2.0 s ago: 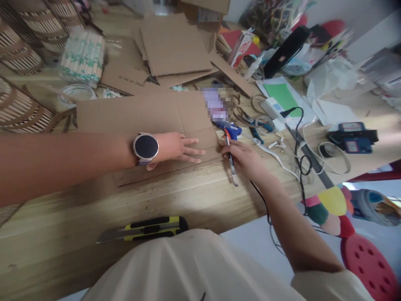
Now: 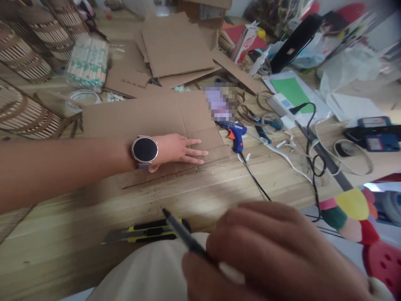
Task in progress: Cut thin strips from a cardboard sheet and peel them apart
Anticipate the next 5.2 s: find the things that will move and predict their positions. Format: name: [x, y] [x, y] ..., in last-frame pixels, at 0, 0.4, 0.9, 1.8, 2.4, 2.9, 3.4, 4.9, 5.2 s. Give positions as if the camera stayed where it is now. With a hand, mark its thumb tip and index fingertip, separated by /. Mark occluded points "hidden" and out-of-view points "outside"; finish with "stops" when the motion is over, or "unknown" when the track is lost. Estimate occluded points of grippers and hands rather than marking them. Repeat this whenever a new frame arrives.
black and clear pen: [202, 253] [249, 180] [231, 175] [232, 171] [241, 178] [231, 171] [222, 186] [151, 195] [153, 195]
left hand: [155, 165]/[200, 165] [156, 167]/[200, 167] [153, 166]/[201, 167] [158, 165]/[199, 166] [161, 166]/[201, 167] [143, 166]/[184, 169] [136, 169]/[182, 170] [139, 167]/[180, 171] [139, 165]/[180, 170]
right hand: [213, 255]/[202, 261] [223, 172]/[223, 173] [211, 169]/[210, 171] [212, 167]/[211, 171] [230, 163]/[223, 155] [217, 164]/[212, 154] [189, 173]/[183, 171] [132, 194]/[125, 194] [133, 194]/[128, 194]

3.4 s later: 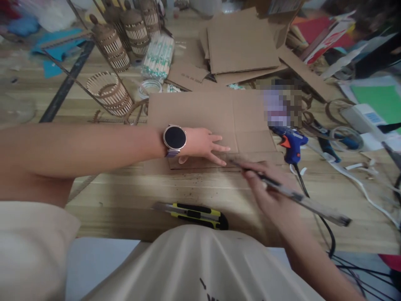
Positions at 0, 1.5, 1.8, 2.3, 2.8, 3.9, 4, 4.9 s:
black and clear pen: [287, 191] [197, 181] [197, 182] [272, 183] [201, 181] [263, 166] [264, 163] [232, 163]
narrow cardboard strip: [214, 161] [214, 161] [214, 161] [214, 161] [214, 161] [212, 160] [212, 157] [187, 159]
left hand: [180, 155]/[222, 167] [184, 154]/[220, 167] [183, 152]/[220, 167] [184, 153]/[220, 167] [184, 154]/[221, 168] [183, 156]/[216, 155] [178, 155]/[202, 144] [145, 172]/[148, 165]
right hand: [245, 170]/[236, 167] [180, 176]/[175, 174] [181, 176]/[176, 175] [240, 173]/[236, 173] [182, 176]/[177, 174] [253, 164]/[247, 157] [253, 160]/[247, 156] [222, 163]/[218, 159]

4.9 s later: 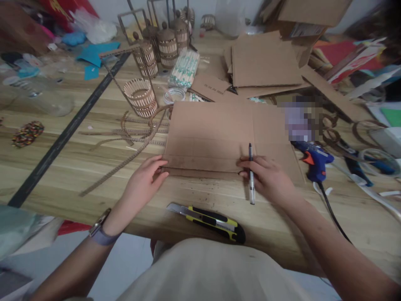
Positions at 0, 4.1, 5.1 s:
black and clear pen: [251, 173] [200, 184] [229, 182]
narrow cardboard strip: [204, 164] [217, 172] [217, 172]
left hand: [165, 171]/[167, 165] [187, 168]/[202, 160] [170, 168]/[201, 173]
right hand: [241, 172]/[236, 167] [179, 183]/[172, 182] [203, 180]/[198, 180]

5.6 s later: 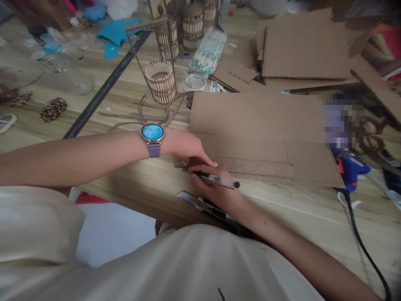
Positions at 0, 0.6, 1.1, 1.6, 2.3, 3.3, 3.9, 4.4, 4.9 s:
black and clear pen: [214, 178] [234, 179] [220, 183] [209, 181] [254, 149] [246, 141] stops
yellow and black utility knife: [213, 212] [213, 212] [213, 212] [213, 212] [213, 212] [235, 221] [313, 238] [360, 193] [324, 166]
narrow cardboard strip: [234, 167] [234, 167] [234, 167] [234, 167] [223, 159] [233, 150] [233, 150] [219, 143] [214, 139]
left hand: [189, 156]/[214, 166] [185, 157]/[214, 167] [186, 156]/[214, 167] [197, 158]/[213, 166] [205, 165]/[221, 163] [205, 211]/[210, 202] [236, 188]/[250, 182] [217, 164]/[218, 159] [213, 165]/[219, 160]
right hand: [195, 175]/[187, 172] [211, 174]/[204, 173] [200, 177]/[191, 175] [191, 175]/[183, 173] [267, 151]/[268, 149] [323, 178]/[320, 177] [243, 187]/[244, 197] [283, 175]/[273, 167] [288, 169]/[275, 164]

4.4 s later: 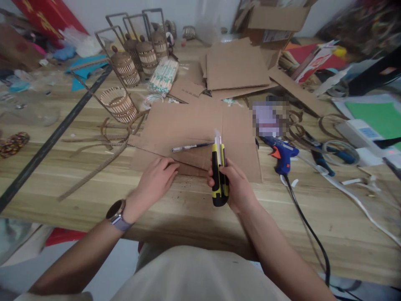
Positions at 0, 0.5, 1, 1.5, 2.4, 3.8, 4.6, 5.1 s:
yellow and black utility knife: [219, 170] [226, 169] [241, 165] [259, 163] [259, 173] [215, 173] [211, 173] [211, 173]
left hand: [175, 170]/[178, 165] [174, 171]/[180, 166] [173, 183]/[176, 173] [173, 185]/[177, 173] [178, 176]/[182, 168] [196, 159]/[200, 149] stops
right hand: [217, 168]/[215, 163] [224, 162]/[219, 160] [239, 156]/[237, 153] [258, 156]/[256, 151] [256, 168]/[255, 160] [211, 173]/[204, 167] [225, 178]/[208, 174] [224, 179]/[203, 175]

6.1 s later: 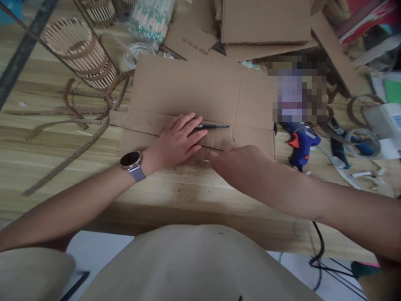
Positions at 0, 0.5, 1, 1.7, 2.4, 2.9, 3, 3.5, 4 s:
yellow and black utility knife: [221, 164] [224, 164] [231, 165] [240, 166] [232, 169] [235, 169] [237, 171] [242, 173] hidden
left hand: [200, 147]/[206, 134] [200, 147]/[205, 133] [200, 147]/[205, 133] [200, 147]/[205, 133] [210, 149]/[215, 131] stops
right hand: [238, 166]/[216, 164] [243, 167]/[220, 163] [249, 166]/[229, 163] [253, 162]/[233, 161] [243, 169]/[223, 166] [252, 167]/[226, 163] [253, 167]/[230, 165] [253, 170]/[234, 169] unknown

